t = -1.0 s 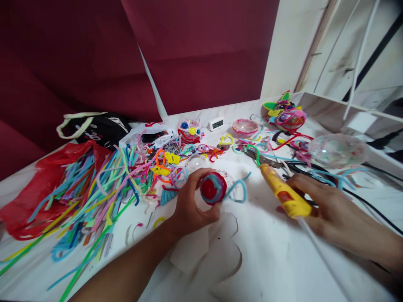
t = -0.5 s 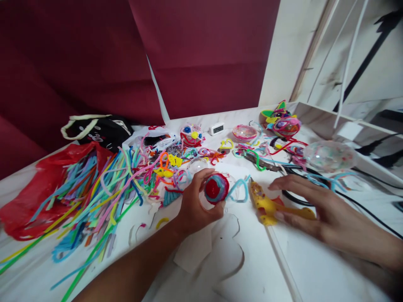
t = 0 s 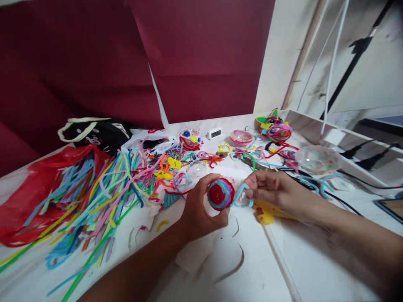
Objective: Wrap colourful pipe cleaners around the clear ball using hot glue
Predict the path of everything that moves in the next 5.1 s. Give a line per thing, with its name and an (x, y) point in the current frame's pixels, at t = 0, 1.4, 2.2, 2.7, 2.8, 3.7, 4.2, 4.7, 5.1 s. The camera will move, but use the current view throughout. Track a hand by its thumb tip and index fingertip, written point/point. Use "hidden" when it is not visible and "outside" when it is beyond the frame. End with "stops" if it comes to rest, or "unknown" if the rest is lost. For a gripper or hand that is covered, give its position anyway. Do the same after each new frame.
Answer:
clear ball wrapped in red and blue pipe cleaners: (220, 194) (227, 203) (233, 213) (235, 218) (236, 219) (240, 225) (241, 216) (239, 201) (237, 194)
light blue pipe cleaner: (242, 194) (249, 188) (246, 202) (245, 216) (245, 217) (247, 225) (248, 217) (247, 201) (247, 193)
left hand: (223, 208)/(219, 177) (229, 220)/(231, 186) (231, 230)/(240, 195) (233, 239)/(243, 200) (234, 239)/(244, 201) (237, 245)/(252, 202) (236, 242)/(239, 192) (233, 221)/(229, 184) (229, 206)/(225, 181)
right hand: (241, 196)/(248, 194) (240, 202)/(247, 197) (248, 212)/(248, 196) (253, 219)/(236, 193) (254, 221)/(236, 193) (260, 230)/(247, 198) (261, 223)/(248, 193) (258, 208)/(249, 184) (255, 200)/(249, 180)

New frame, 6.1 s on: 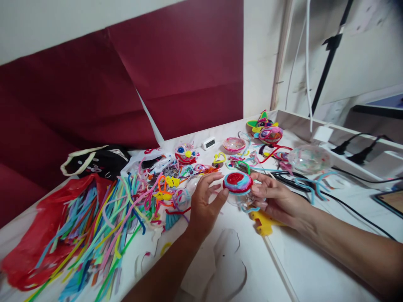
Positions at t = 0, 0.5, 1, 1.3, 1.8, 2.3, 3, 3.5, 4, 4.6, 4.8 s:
clear ball wrapped in red and blue pipe cleaners: (238, 186) (239, 182) (238, 184) (236, 185) (235, 189) (234, 191) (229, 191) (227, 190) (229, 190) (232, 193) (232, 193)
light blue pipe cleaner: (251, 208) (252, 204) (252, 206) (251, 207) (251, 210) (251, 211) (244, 197) (244, 194) (244, 195) (247, 199) (248, 198)
left hand: (228, 190)/(223, 178) (228, 188)/(241, 177) (243, 195)/(239, 181) (242, 195)/(237, 182) (243, 198)/(231, 177) (243, 199)/(232, 179) (236, 198)/(232, 181) (234, 195)/(230, 179) (235, 198)/(232, 181) (239, 202)/(236, 184) (238, 203)/(236, 183)
right hand: (252, 191)/(251, 179) (252, 187)/(254, 176) (250, 191)/(253, 179) (249, 192)/(253, 180) (248, 198)/(251, 183) (248, 200)/(252, 186) (242, 204)/(245, 185) (248, 195)/(245, 193) (251, 197)/(245, 198) (250, 200)/(251, 201) (251, 198)/(253, 198)

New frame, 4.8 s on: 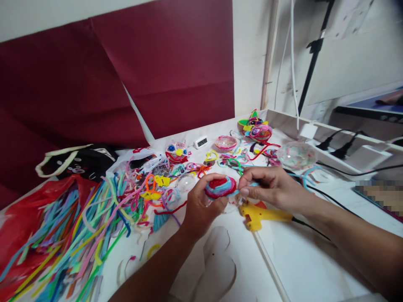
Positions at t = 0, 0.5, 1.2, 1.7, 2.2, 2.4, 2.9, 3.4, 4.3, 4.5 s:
clear ball wrapped in red and blue pipe cleaners: (220, 189) (223, 191) (224, 193) (226, 196) (226, 196) (227, 195) (227, 191) (227, 186) (225, 190) (225, 189)
light blue pipe cleaner: (236, 193) (239, 189) (241, 193) (242, 195) (243, 196) (244, 197) (244, 192) (242, 189) (239, 192) (240, 191)
left hand: (227, 199)/(224, 179) (226, 202)/(225, 180) (225, 208)/(224, 180) (228, 211)/(226, 181) (228, 211)/(222, 176) (230, 211)/(220, 175) (231, 207)/(214, 170) (230, 199)/(219, 173) stops
right hand: (238, 192)/(241, 194) (241, 192)/(242, 190) (242, 196)/(243, 193) (243, 198)/(245, 190) (243, 199)/(239, 188) (242, 196)/(235, 186) (244, 192)/(238, 178) (241, 184)/(241, 174) (238, 188)/(239, 176) (238, 188)/(240, 176)

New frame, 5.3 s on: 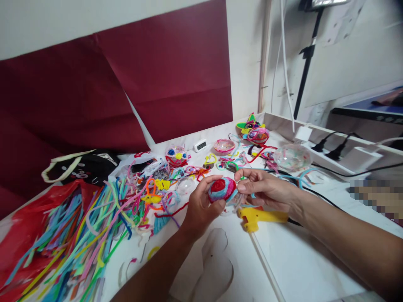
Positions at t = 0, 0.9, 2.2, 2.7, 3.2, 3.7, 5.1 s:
clear ball wrapped in red and blue pipe cleaners: (224, 191) (221, 192) (218, 200) (212, 203) (206, 200) (207, 201) (210, 201)
light blue pipe cleaner: (237, 192) (234, 192) (230, 199) (225, 205) (218, 200) (218, 202) (223, 199)
left hand: (227, 201)/(222, 179) (224, 203)/(220, 182) (219, 213)/(215, 188) (214, 216)/(209, 191) (205, 214)/(201, 188) (207, 215)/(202, 189) (213, 214)/(208, 189)
right hand: (237, 191)/(237, 182) (233, 191)/(238, 180) (230, 199)/(235, 187) (225, 204)/(231, 190) (215, 199)/(224, 185) (218, 199)/(224, 186) (220, 202)/(226, 190)

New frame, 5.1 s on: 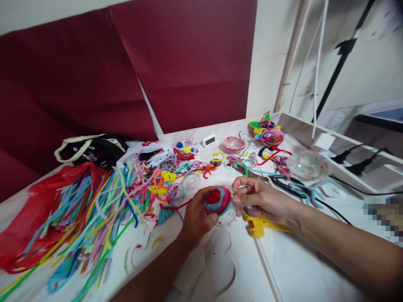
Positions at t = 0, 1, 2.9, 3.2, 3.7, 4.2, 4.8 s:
yellow hot glue gun: (257, 223) (257, 223) hidden (255, 218) (263, 217) (305, 222) (280, 224)
clear ball wrapped in red and blue pipe cleaners: (219, 202) (219, 200) (202, 189) (205, 191) (207, 193) (209, 196) (210, 197)
light blue pipe cleaner: (234, 202) (232, 200) (225, 184) (227, 186) stops
left hand: (221, 215)/(218, 190) (222, 210)/(218, 186) (205, 198)/(204, 178) (207, 200)/(206, 179) (209, 205)/(208, 182) (212, 208)/(210, 184) (212, 209)/(212, 185)

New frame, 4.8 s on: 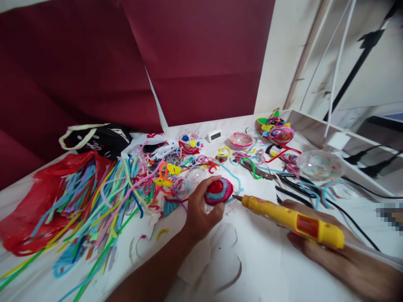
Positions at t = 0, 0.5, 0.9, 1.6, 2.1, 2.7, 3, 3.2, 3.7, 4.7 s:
yellow hot glue gun: (296, 221) (291, 222) (291, 225) (290, 222) (290, 223) (289, 224) (289, 225) (290, 223) (291, 217) hidden
right hand: (291, 237)/(271, 225) (286, 233)/(281, 229) (287, 244)/(277, 237) (286, 242)/(275, 230) unknown

